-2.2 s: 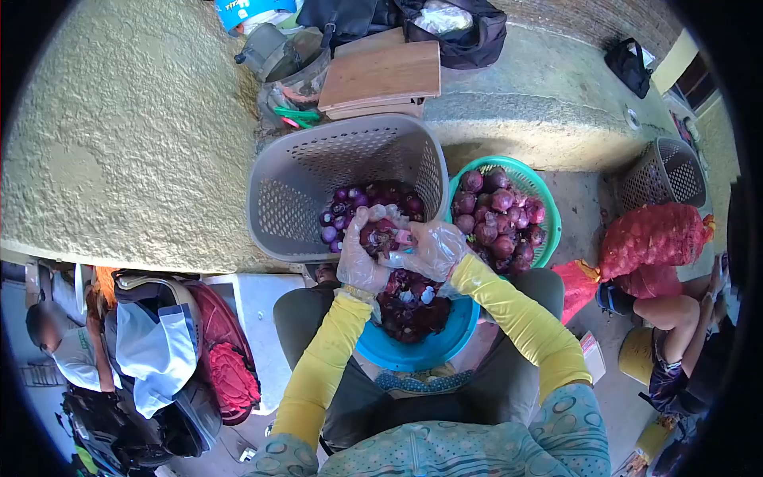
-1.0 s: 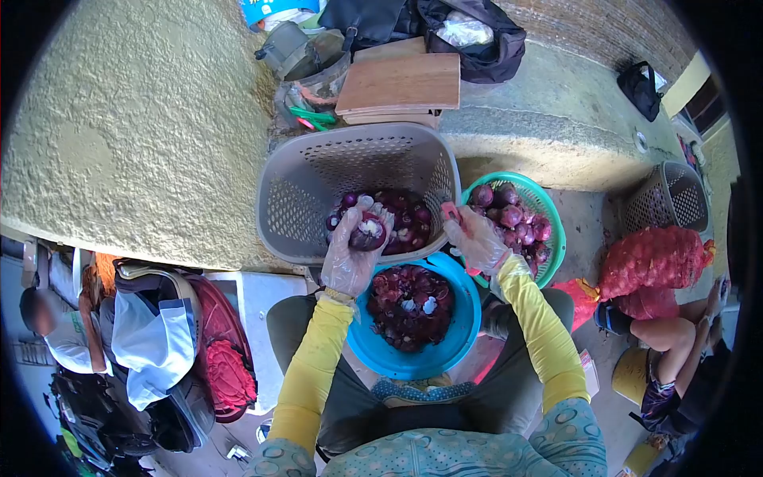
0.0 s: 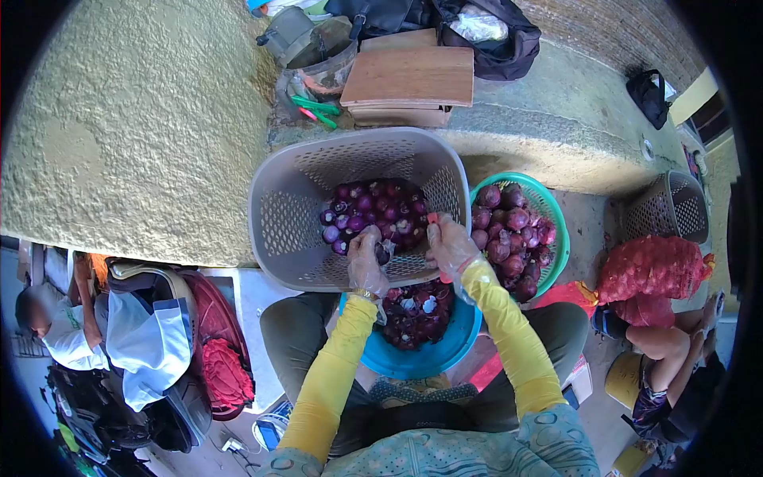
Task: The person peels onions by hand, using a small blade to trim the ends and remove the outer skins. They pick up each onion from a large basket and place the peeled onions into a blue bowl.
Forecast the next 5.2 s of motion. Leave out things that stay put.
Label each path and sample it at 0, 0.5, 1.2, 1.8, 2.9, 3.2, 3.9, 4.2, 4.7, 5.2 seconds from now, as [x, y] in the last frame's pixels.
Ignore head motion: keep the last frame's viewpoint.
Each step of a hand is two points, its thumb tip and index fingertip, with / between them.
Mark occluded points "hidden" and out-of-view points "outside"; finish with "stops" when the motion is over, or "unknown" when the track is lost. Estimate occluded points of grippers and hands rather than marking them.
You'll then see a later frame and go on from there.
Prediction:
pink utility knife: [436, 238] [459, 249] [422, 318] stops
large red onion: [378, 252] [372, 248] [371, 244] [379, 245] [373, 237] [374, 238] [373, 240] [370, 238] [370, 237] [360, 234]
left hand: [373, 231]/[372, 230] [361, 228]/[364, 228] [351, 225]/[362, 224] [365, 225]/[375, 221] [359, 222]/[371, 218] [358, 221]/[369, 217] [358, 225]/[370, 221] [357, 223]/[370, 218] [353, 221]/[367, 217] [340, 221]/[355, 214]
right hand: [431, 225]/[432, 222] [456, 249]/[460, 255] [419, 321]/[426, 313] [419, 234]/[424, 228] [394, 233]/[401, 232] [404, 243]/[408, 236] [420, 245]/[424, 241] [411, 243]/[418, 234] [412, 245]/[414, 231] [407, 236]/[407, 226]

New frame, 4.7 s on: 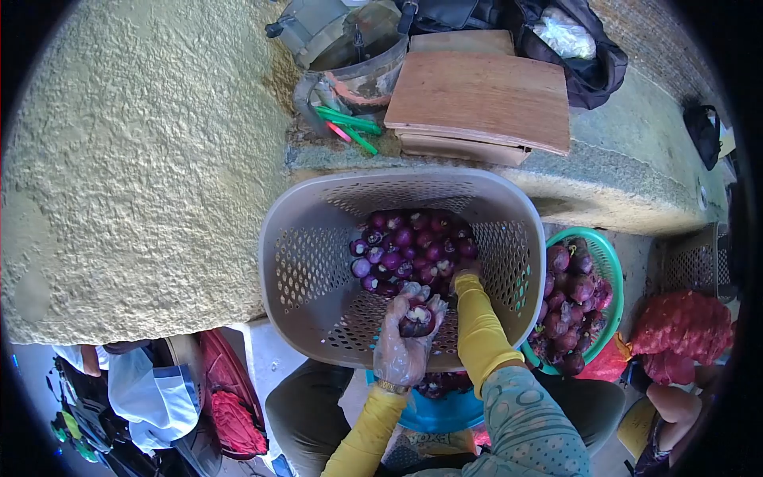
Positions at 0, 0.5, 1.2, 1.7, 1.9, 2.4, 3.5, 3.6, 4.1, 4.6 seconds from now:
pink utility knife: [459, 375] [459, 375] [459, 375] [457, 375] [453, 370] [452, 366] [467, 396] [470, 399] [486, 433] [474, 426]
large red onion: [416, 320] [404, 316] [426, 325] [424, 351] [422, 357] [421, 362] [396, 353] [396, 352] [394, 367] [403, 408]
left hand: [397, 299]/[414, 290] [379, 299]/[399, 288] [394, 296]/[419, 287] [394, 318]/[440, 314] [390, 328]/[433, 317] [391, 330]/[437, 321] [363, 324]/[405, 313] [365, 323]/[406, 314] [364, 338]/[413, 330] [388, 386]/[421, 380]
right hand: [452, 286]/[455, 269] [448, 279]/[449, 265] [467, 398]/[464, 379] [460, 379]/[467, 367] [456, 385]/[466, 367] [453, 380]/[462, 361] [460, 402]/[474, 391] [468, 409]/[479, 392] [487, 445]/[477, 432] [470, 426]/[488, 424]

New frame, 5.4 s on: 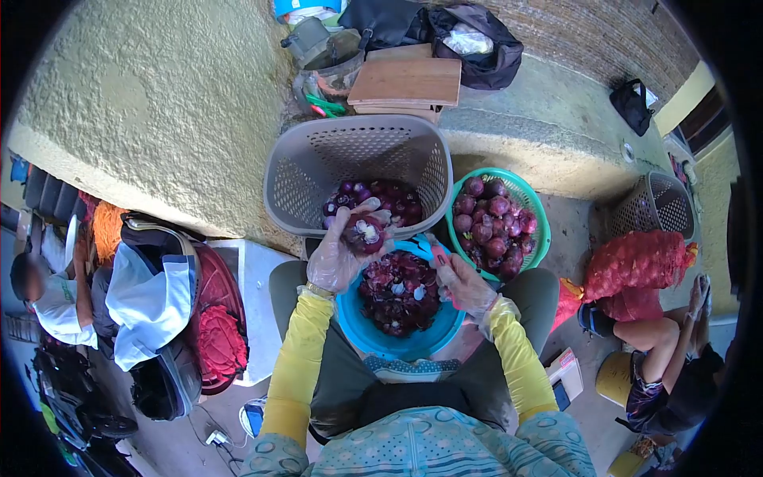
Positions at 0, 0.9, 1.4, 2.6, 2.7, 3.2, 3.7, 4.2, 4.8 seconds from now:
pink utility knife: [442, 265] [421, 204] [419, 202] [493, 169] [492, 168] [445, 217] [447, 216] [437, 225] [431, 218]
large red onion: [364, 234] [393, 210] [388, 213] hidden hidden hidden hidden hidden hidden
small red onion: hidden hidden hidden hidden hidden [419, 223] [400, 227] [398, 225] [406, 223]
left hand: [340, 208]/[374, 206] [398, 218]/[390, 191] [400, 231]/[393, 193] [485, 220]/[485, 198] [481, 226]/[479, 203] [424, 236]/[421, 202] [405, 234]/[404, 213] [396, 226]/[399, 208] [395, 214]/[413, 205]
right hand: [440, 264]/[432, 269] [400, 223]/[404, 198] [405, 212]/[398, 205] [476, 168]/[473, 166] [476, 166]/[474, 162] [428, 221]/[422, 217] [450, 203]/[435, 202] [418, 238]/[427, 225] [414, 238]/[436, 222]

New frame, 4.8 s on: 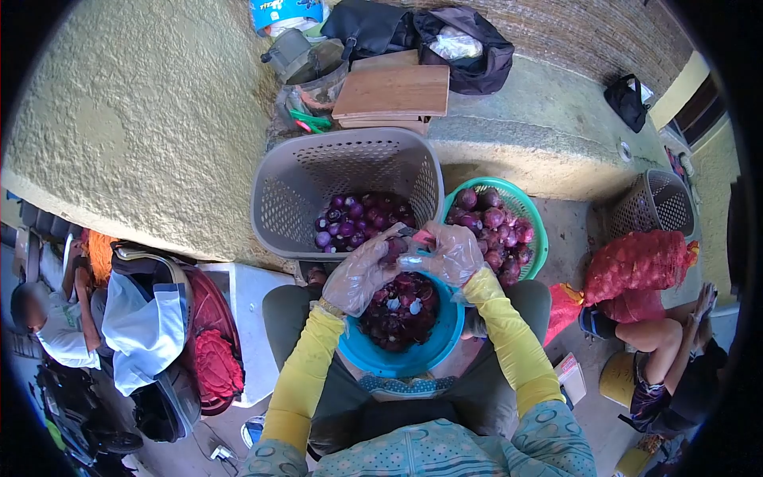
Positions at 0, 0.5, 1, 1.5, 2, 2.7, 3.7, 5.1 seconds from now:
pink utility knife: [420, 241] [413, 243] [414, 245] [413, 247] [409, 253] [409, 258] [408, 253] [407, 289]
small red onion: [393, 248] [389, 252] [390, 247] [391, 248] [390, 252] [390, 258] [390, 245] [377, 253]
left hand: [381, 241]/[401, 228] [372, 234]/[404, 231] [371, 232]/[401, 226] [381, 241]/[402, 230] [379, 237]/[403, 234] [382, 243]/[399, 240] [372, 234]/[390, 225] [366, 241]/[385, 231]
right hand: [403, 264]/[425, 244] [397, 268]/[420, 248] [396, 269]/[419, 250] [396, 267]/[417, 252] [395, 265]/[415, 254] [393, 278]/[418, 259] [390, 264]/[411, 260] [400, 311]/[424, 290]

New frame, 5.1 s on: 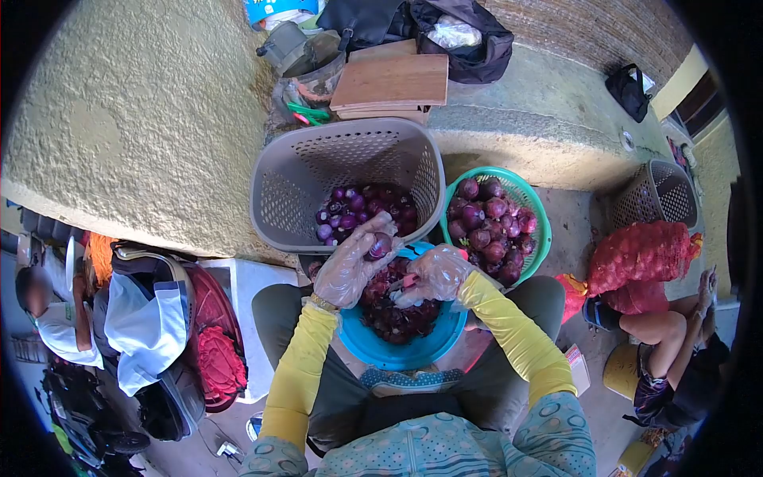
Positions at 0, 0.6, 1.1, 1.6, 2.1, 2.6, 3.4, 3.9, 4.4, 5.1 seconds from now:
pink utility knife: [409, 281] [415, 252] [413, 252] [411, 253] [411, 255] [410, 262] [410, 259] [411, 250] [413, 251] [412, 258]
left hand: [366, 233]/[385, 223] [366, 224]/[401, 238] [375, 231]/[401, 244] [384, 242]/[396, 241] [383, 240]/[391, 236] [364, 227]/[392, 231] [370, 226]/[389, 235] [371, 226]/[396, 235] [379, 229]/[397, 232] [369, 228]/[381, 222]
right hand: [402, 304]/[426, 282] [400, 275]/[419, 251] [396, 274]/[414, 256] [396, 273]/[414, 257] [394, 268]/[419, 264] [395, 281]/[417, 271] [394, 276]/[418, 268] [394, 268]/[418, 255] [398, 258]/[420, 260] [395, 280]/[417, 272]

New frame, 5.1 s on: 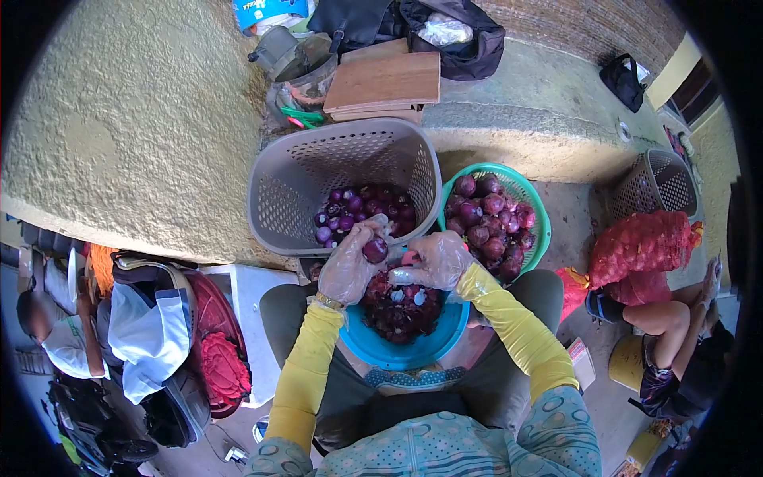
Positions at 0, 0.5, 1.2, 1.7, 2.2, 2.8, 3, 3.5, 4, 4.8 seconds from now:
pink utility knife: [410, 258] [408, 252] [409, 266] [407, 283] [411, 253] [410, 255] [410, 257] [413, 253] [412, 252] [410, 273]
small red onion: [374, 249] [383, 255] [385, 255] [375, 246] [387, 251] stops
left hand: [366, 230]/[378, 223] [378, 238]/[392, 232] [381, 242]/[390, 236] [368, 233]/[382, 220] [385, 238]/[400, 230] [385, 241]/[394, 232] stops
right hand: [393, 280]/[415, 271] [392, 270]/[415, 256] [394, 280]/[418, 277] [404, 305]/[424, 280] [395, 275]/[418, 254] [393, 273]/[418, 263] [393, 276]/[418, 267] [393, 273]/[419, 255] [395, 268]/[418, 257] [395, 288]/[417, 276]

